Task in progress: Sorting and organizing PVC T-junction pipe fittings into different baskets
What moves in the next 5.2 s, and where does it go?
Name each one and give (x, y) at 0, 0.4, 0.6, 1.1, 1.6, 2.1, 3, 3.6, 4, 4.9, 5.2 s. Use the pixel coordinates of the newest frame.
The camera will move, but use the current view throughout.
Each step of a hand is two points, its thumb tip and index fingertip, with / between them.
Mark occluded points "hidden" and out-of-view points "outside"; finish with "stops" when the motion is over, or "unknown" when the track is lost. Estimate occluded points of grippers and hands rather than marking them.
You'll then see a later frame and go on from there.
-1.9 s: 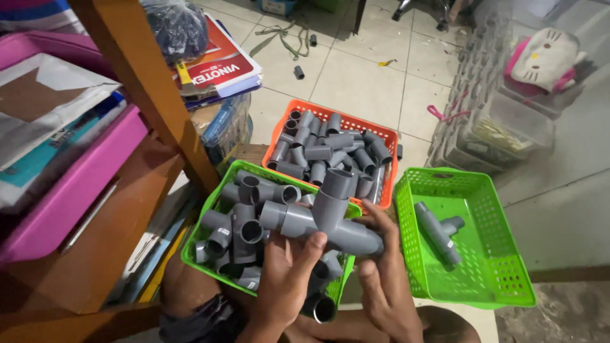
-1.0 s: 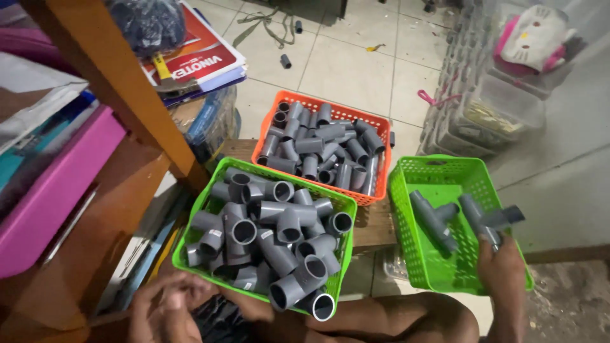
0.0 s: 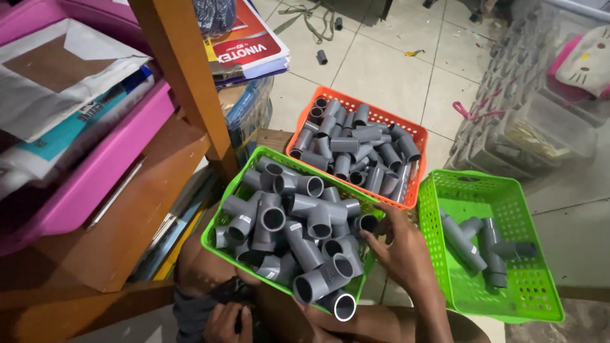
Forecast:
gray PVC tee fitting: (360, 227) (364, 228) (371, 226) (382, 224) (403, 221) (390, 238) (360, 192) (336, 196) (343, 200) (355, 238) (340, 222)
short gray PVC pipe: hidden hidden hidden hidden hidden hidden hidden (400, 178) (416, 195) (374, 193) (330, 175)
left hand: (244, 307)/(247, 312) (237, 304)/(247, 308) (214, 300)/(227, 299) (277, 331)/(273, 320) (304, 308)/(297, 300) (304, 301)/(299, 286) (371, 207)/(338, 171) (344, 213)/(320, 185) (351, 221)/(321, 187) (347, 230)/(362, 211) (327, 221)/(340, 200)
right hand: (363, 237)/(373, 210) (363, 238)/(374, 215) (373, 237)/(385, 213) (384, 234)/(395, 211) (413, 237)/(428, 214) (430, 258)/(429, 226) (376, 186)/(377, 163) (410, 190)/(417, 187) (430, 214)/(432, 183) (421, 173)/(403, 144) (387, 172)/(400, 157)

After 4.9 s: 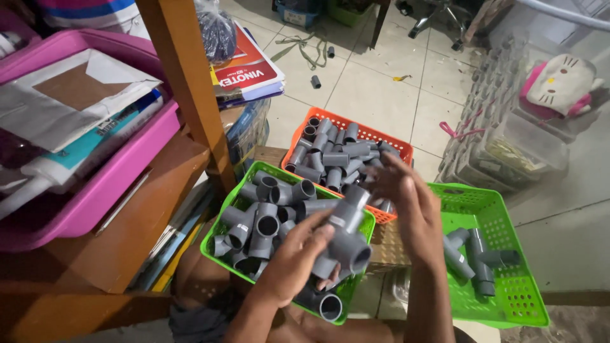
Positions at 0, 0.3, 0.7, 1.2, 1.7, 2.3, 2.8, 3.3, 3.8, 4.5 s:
gray PVC tee fitting: (341, 240) (327, 226) (324, 219) (337, 226) (332, 228) (314, 221) (316, 223) (309, 210) (322, 215) (348, 230)
short gray PVC pipe: (356, 197) (317, 182) (296, 186) (309, 190) (306, 190) (281, 190) (283, 194) (264, 209) (273, 211) (300, 219)
short gray PVC pipe: hidden (386, 185) (384, 194) (397, 208) (370, 208) (340, 196) (343, 196) (317, 173) (330, 176) (365, 195)
short gray PVC pipe: hidden hidden hidden hidden hidden hidden (354, 185) (372, 180) (381, 229) (390, 254)
left hand: (332, 231)/(347, 216) (314, 223)/(327, 205) (317, 225)/(309, 203) (333, 232)/(323, 206) (326, 231)/(315, 203) (295, 212)/(308, 198) (297, 213)/(320, 199) (298, 218)/(308, 210) (317, 223)/(317, 202) (346, 244)/(338, 221)
right hand: (397, 179)/(382, 155) (374, 184)/(385, 170) (370, 197)/(377, 182) (409, 209)/(412, 185) (401, 221)/(388, 178) (360, 189)/(363, 174) (356, 187)/(352, 182) (387, 185)/(380, 173) (396, 224)/(388, 213) (390, 270)/(381, 228)

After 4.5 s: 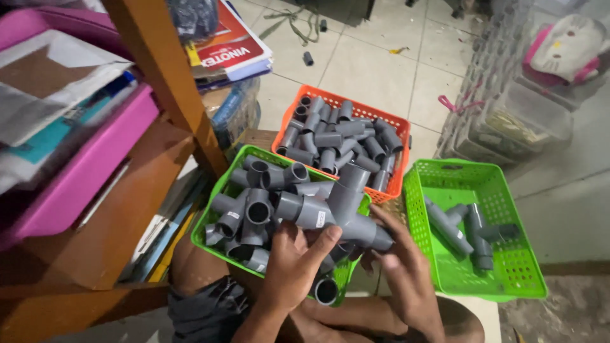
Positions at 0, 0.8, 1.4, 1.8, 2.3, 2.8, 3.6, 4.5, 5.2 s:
gray PVC tee fitting: (338, 215) (486, 208) (463, 194) stops
gray PVC tee fitting: (328, 255) (328, 255) (328, 255) (327, 254) (345, 249) (322, 250) (353, 133) (357, 137) (360, 136)
short gray PVC pipe: (289, 206) (463, 188) (437, 183) stops
short gray PVC pipe: (354, 178) (503, 189) hidden hidden hidden hidden hidden hidden hidden
short gray PVC pipe: (381, 239) (508, 229) (488, 208) stops
left hand: (335, 231)/(327, 207) (229, 248)/(230, 231) (249, 257)/(252, 246) (242, 254)/(250, 251) (289, 277)/(292, 259) (331, 260)/(327, 225) (365, 143)/(343, 130) (366, 140)/(346, 128) (367, 139)/(357, 115)
right hand: (381, 257)/(372, 212) (493, 222)/(504, 209) (365, 253)/(366, 229) (335, 260)/(342, 232) (361, 266)/(373, 234) (350, 261)/(349, 225) (363, 166)/(374, 149) (362, 159)/(377, 147) (383, 143)/(394, 132)

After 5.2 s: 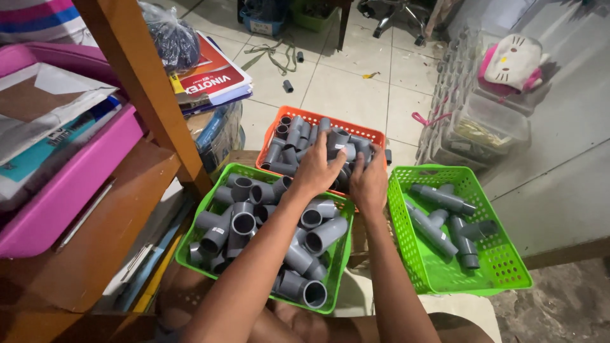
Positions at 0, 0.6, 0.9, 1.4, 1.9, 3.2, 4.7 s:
gray PVC tee fitting: (338, 148) (347, 161) (346, 163) (348, 168) (349, 172) (319, 146) (330, 142)
short gray PVC pipe: hidden (374, 154) (373, 163) (375, 171) (369, 171) (304, 125) (308, 122)
left hand: (345, 149)/(334, 129) (350, 175)/(354, 148) (349, 176)/(354, 149) (346, 178)/(359, 153) (348, 182)/(357, 162) (322, 135)/(295, 118) (339, 137)/(315, 123)
right hand: (362, 155)/(370, 144) (380, 158)/(383, 148) (388, 161)/(378, 155) (381, 165)/(377, 165) (367, 162)/(368, 157) (340, 173)/(345, 158) (341, 175)/(350, 156)

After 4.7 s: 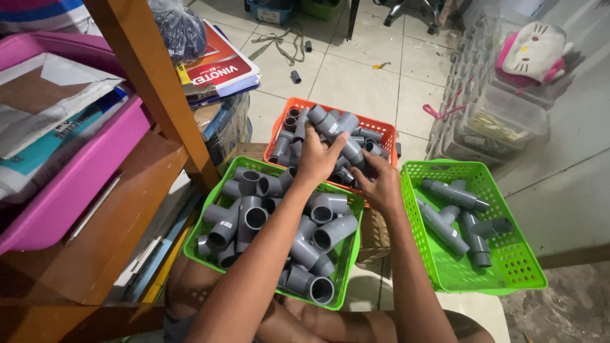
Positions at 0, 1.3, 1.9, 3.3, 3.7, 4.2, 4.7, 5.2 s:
gray PVC tee fitting: (340, 135) (340, 134) (344, 134) (336, 124) (342, 127) (346, 133) (347, 136) (356, 140)
short gray PVC pipe: (364, 166) (373, 157) (372, 156) (337, 98) (343, 101) (350, 106) (353, 109) (361, 114)
short gray PVC pipe: hidden hidden hidden (351, 169) (374, 146) (373, 153) stops
left hand: (350, 130)/(324, 115) (346, 131)/(322, 128) (353, 134)/(329, 123) (341, 127)/(331, 122) (345, 130)/(334, 123) (346, 133)/(341, 127) (346, 135)/(339, 129) (358, 138)/(350, 136)
right hand: (350, 169)/(360, 150) (367, 158)/(372, 148) (374, 159)/(371, 146) (339, 174)/(343, 161) (379, 152)/(380, 141) (367, 162)/(377, 145) (365, 162)/(377, 146) (353, 170)/(370, 140)

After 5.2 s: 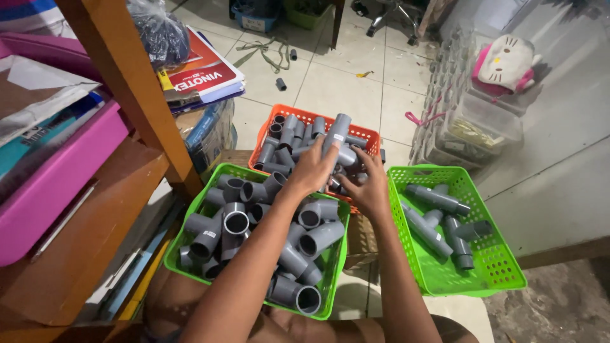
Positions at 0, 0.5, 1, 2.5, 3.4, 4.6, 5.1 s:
gray PVC tee fitting: (338, 147) (366, 152) (461, 229) (426, 249) stops
gray PVC tee fitting: (321, 238) (321, 238) (321, 238) (342, 153) (323, 139) (315, 142) (321, 146)
short gray PVC pipe: (343, 121) (373, 122) (472, 202) hidden hidden hidden hidden
short gray PVC pipe: (356, 163) (424, 203) (486, 240) hidden hidden hidden hidden
short gray PVC pipe: hidden hidden hidden hidden (333, 170) (348, 151) (358, 148)
left hand: (341, 144)/(333, 143) (337, 153)/(338, 170) (340, 167)/(340, 170) (325, 139)/(330, 161) (331, 145)/(314, 140) (325, 148)/(305, 133) (329, 151)/(312, 145)
right hand: (336, 177)/(352, 147) (370, 171)/(378, 154) (472, 252)/(489, 234) (351, 158)/(351, 146) (325, 177)/(332, 175) (360, 152)/(359, 145) (369, 154)/(370, 145)

